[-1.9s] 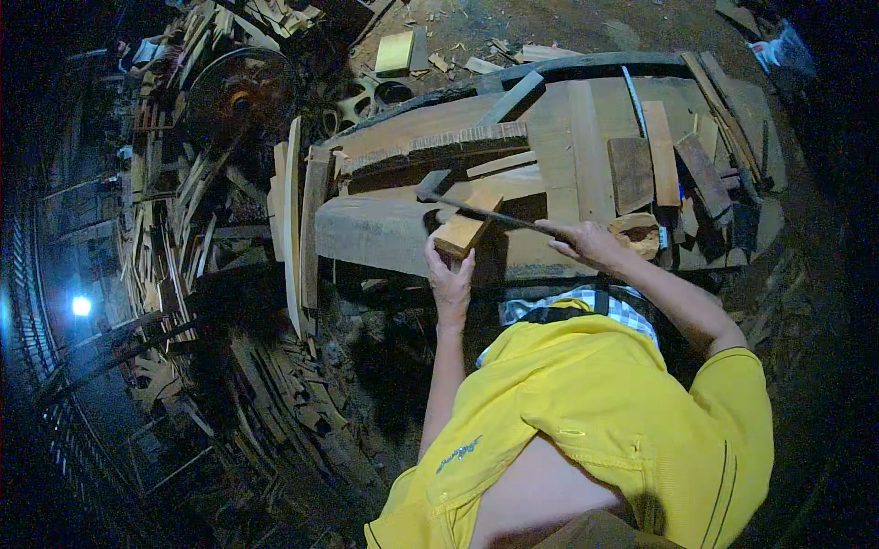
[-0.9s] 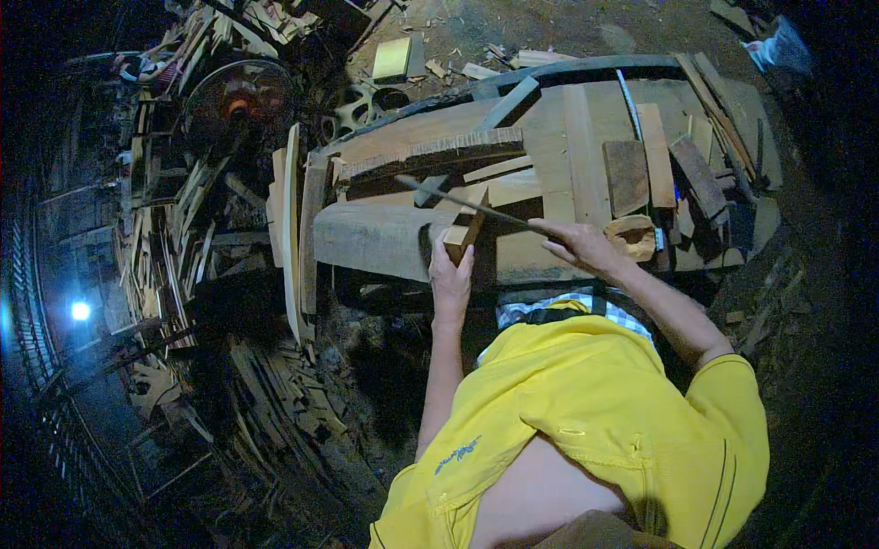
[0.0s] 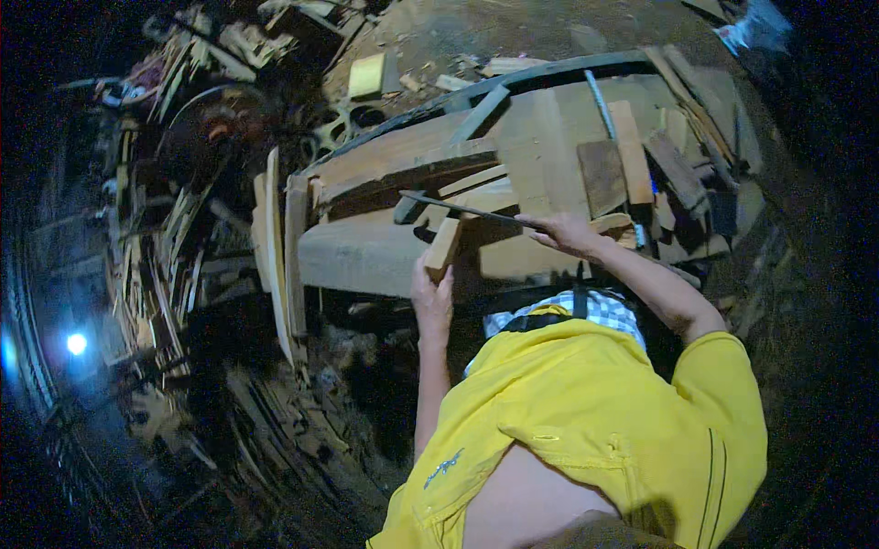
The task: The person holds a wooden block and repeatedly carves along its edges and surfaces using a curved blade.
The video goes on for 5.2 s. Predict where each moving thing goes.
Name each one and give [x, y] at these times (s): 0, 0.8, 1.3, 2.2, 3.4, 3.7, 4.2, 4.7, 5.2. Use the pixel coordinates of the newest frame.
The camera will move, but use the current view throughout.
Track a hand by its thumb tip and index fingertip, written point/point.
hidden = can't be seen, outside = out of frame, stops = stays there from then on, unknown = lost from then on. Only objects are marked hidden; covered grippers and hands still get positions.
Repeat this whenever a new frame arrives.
long curved blade: [470, 211] [580, 205] [548, 269] [572, 249] [550, 201] [519, 177] [433, 219] [466, 216] [492, 198]
short tan wooden block: [444, 244] [491, 172] [603, 141] [596, 175] stops
long reddish wooden block: [630, 151] [630, 151] [630, 151] [621, 146] [433, 205] [436, 211] [431, 225] [432, 219] [424, 237]
left hand: [448, 268]/[430, 252] [454, 198]/[475, 196] [602, 146]/[603, 163] [635, 190]/[608, 168] [398, 206]/[402, 215] [431, 234]/[417, 218] [422, 257]/[419, 234] [424, 259]/[411, 234] [417, 259]/[406, 245]
right hand: [533, 238]/[518, 218] [607, 275]/[607, 259] [582, 327]/[587, 313] [642, 295]/[643, 291] [589, 275]/[593, 255] [565, 285]/[566, 254] [509, 273]/[496, 254] [539, 256]/[532, 244] [548, 249]/[543, 236]

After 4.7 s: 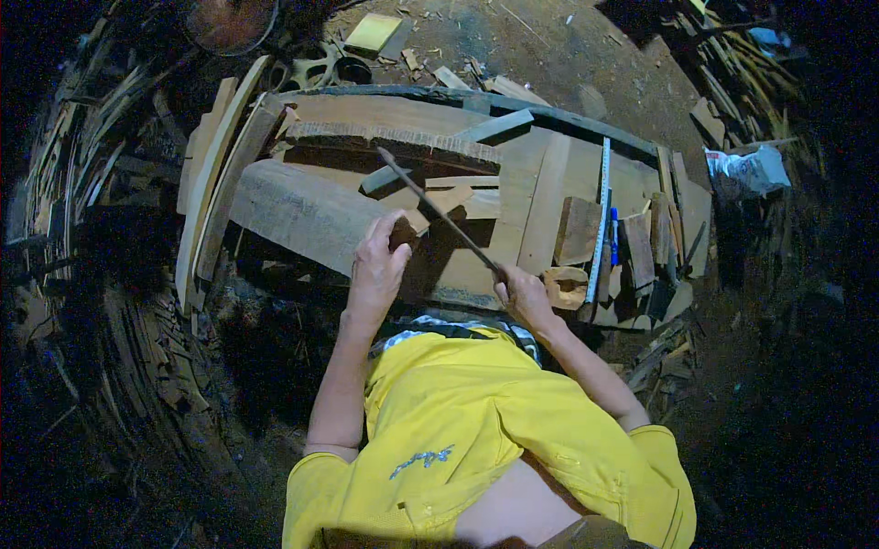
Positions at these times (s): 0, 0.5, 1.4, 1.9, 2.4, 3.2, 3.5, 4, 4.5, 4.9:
long curved blade: [442, 215] [470, 208] [442, 221] [456, 205] [412, 228] [459, 212] [448, 229] [405, 242] [409, 242] [445, 227]
long reddish wooden block: [434, 210] [409, 223] [415, 224] [396, 231] [417, 221] [396, 233] [414, 234] [414, 234] [422, 233] [417, 239]
left hand: [402, 247]/[399, 216] [391, 243]/[379, 223] [404, 264]/[377, 228] [385, 253]/[364, 227] [389, 272]/[384, 243] [385, 260]/[370, 232] [407, 268]/[372, 232] [402, 277]/[364, 248] [409, 280]/[375, 252] [411, 276]/[378, 242]
right hand: [502, 283]/[498, 269] [505, 278]/[504, 263] [493, 275]/[488, 255] [495, 267]/[498, 250] [482, 282]/[477, 266] [507, 270]/[507, 260] [498, 290]/[497, 275] [481, 292]/[473, 273] [485, 295]/[481, 274] [499, 277]/[498, 265]

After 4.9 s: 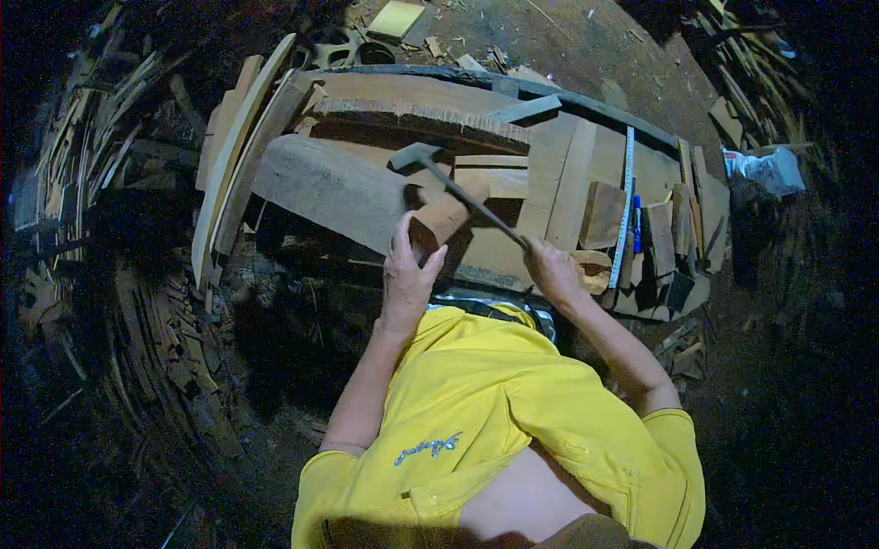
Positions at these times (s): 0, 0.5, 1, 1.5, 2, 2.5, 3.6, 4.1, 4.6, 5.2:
long curved blade: [474, 205] [485, 198] [483, 197] [428, 217] [454, 208] [472, 196] [474, 193] [483, 191] [432, 218] [496, 193]
long reddish wooden block: [448, 213] [444, 215] [427, 219] [449, 206] [447, 213] [431, 214] [442, 199] [428, 205] [447, 201] [438, 209]
left hand: [442, 249]/[408, 214] [440, 248]/[409, 211] [412, 234]/[389, 218] [431, 250]/[420, 225] [428, 254]/[419, 222] [422, 235]/[404, 215] [434, 236]/[404, 201] [413, 228]/[387, 208] [423, 249]/[413, 222] [421, 246]/[407, 220]
right hand: [526, 257]/[526, 244] [529, 249]/[528, 237] [525, 250]/[526, 238] [508, 270]/[504, 251] [521, 249]/[514, 233] [529, 246]/[526, 236] [518, 242]/[515, 227] [524, 247]/[524, 235] [508, 265]/[503, 250] [538, 245]/[535, 237]

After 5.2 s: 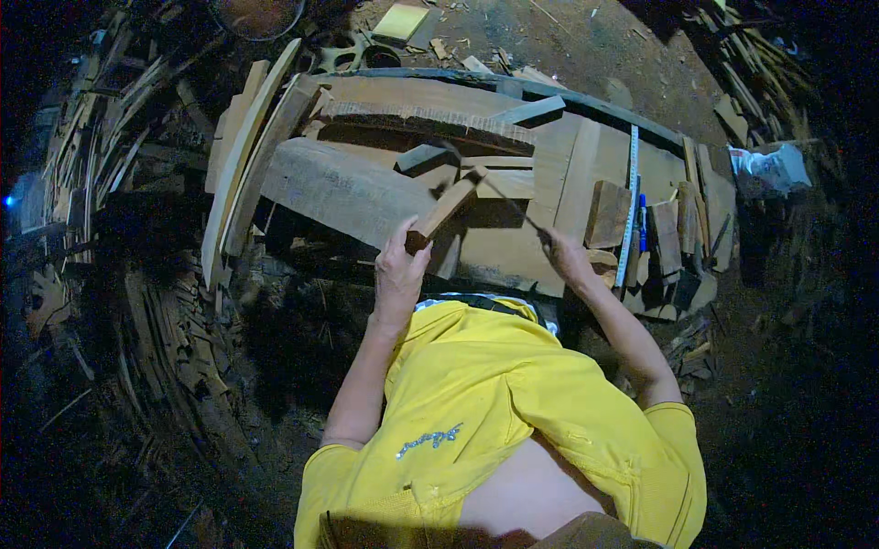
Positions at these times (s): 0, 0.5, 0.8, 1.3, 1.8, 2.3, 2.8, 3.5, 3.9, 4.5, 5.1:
long curved blade: [501, 194] [473, 215] [468, 219] [478, 210] [474, 218] [488, 199] [480, 192] [505, 189] [512, 181] [474, 125] [491, 105]
long reddish wooden block: [444, 210] [453, 215] [446, 216] [440, 212] [450, 227] [444, 231] [446, 199] [433, 197] [429, 211] [472, 193] [487, 184]
left hand: [427, 247]/[414, 221] [439, 248]/[418, 217] [437, 247]/[402, 222] [429, 238]/[395, 215] [436, 241]/[412, 213] [412, 231]/[400, 222] [418, 206]/[399, 189] [406, 190]/[398, 181] [419, 197]/[435, 199] [453, 231]/[454, 219] [431, 307]/[428, 314]
right hand: [544, 245]/[540, 237] [533, 273]/[530, 256] [524, 272]/[522, 256] [535, 260]/[533, 249] [527, 271]/[525, 257] [526, 257]/[526, 247] [522, 252]/[522, 238] [541, 247]/[538, 234] [546, 243]/[543, 232] [502, 213]/[494, 181] [522, 214]/[514, 184]

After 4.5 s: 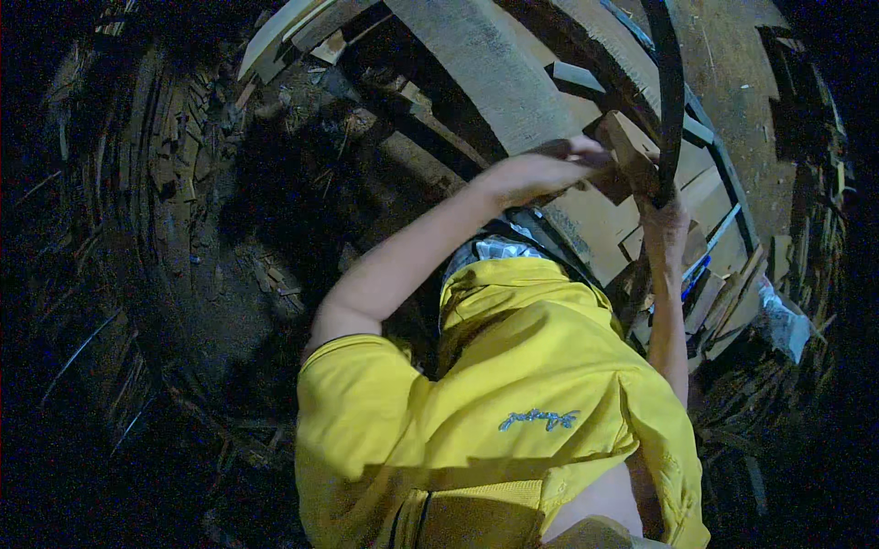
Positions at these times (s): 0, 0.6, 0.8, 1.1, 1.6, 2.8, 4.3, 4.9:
long curved blade: [670, 103] [698, 105] [692, 106] [692, 117] [622, 125] [641, 117] [726, 102] [721, 94]
long reddish wooden block: [628, 154] [642, 156] [639, 154] [645, 159] [615, 143] [620, 153] [651, 166] [648, 161]
left hand: [595, 174]/[593, 161] [522, 230]/[502, 231] [609, 187]/[593, 147] [630, 181]/[643, 145] [597, 156]/[604, 126] [636, 143]/[611, 118] [411, 272]/[414, 278] [411, 269]/[411, 273]
right hand: [636, 190]/[650, 160] [654, 207]/[664, 177] [649, 199]/[664, 166] [646, 202]/[663, 169] [607, 229]/[621, 201] [613, 222]/[645, 191] [686, 199]/[684, 185] [685, 194]/[681, 184]

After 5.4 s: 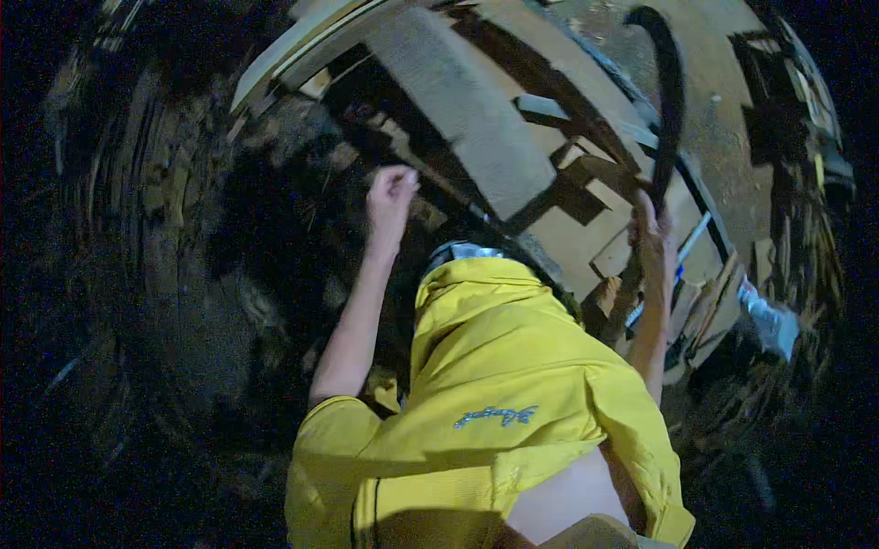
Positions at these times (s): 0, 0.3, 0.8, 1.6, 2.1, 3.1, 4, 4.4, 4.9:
long curved blade: [670, 117] [640, 120] [555, 157] [574, 180] [531, 172] [565, 184] [577, 186] [569, 184] [571, 181]
long reddish wooden block: [615, 180] [608, 196] [577, 165] [577, 162] [571, 187] [554, 172] [562, 171] [554, 166] [533, 166]
left hand: [419, 187]/[415, 178] [597, 204]/[608, 175] [538, 187]/[537, 172] [561, 170]/[549, 149] [546, 175]/[534, 163] [533, 152]/[519, 152] [528, 142]/[528, 155] [511, 132]/[516, 149] [495, 138]/[504, 154]
right hand: [638, 195]/[636, 194] [614, 189]/[613, 181] [572, 253]/[581, 227] [574, 249]/[581, 235] [556, 255]/[561, 237] [569, 248]/[574, 233] [574, 257]/[580, 244] [573, 253]/[578, 240] [576, 249]/[580, 239]

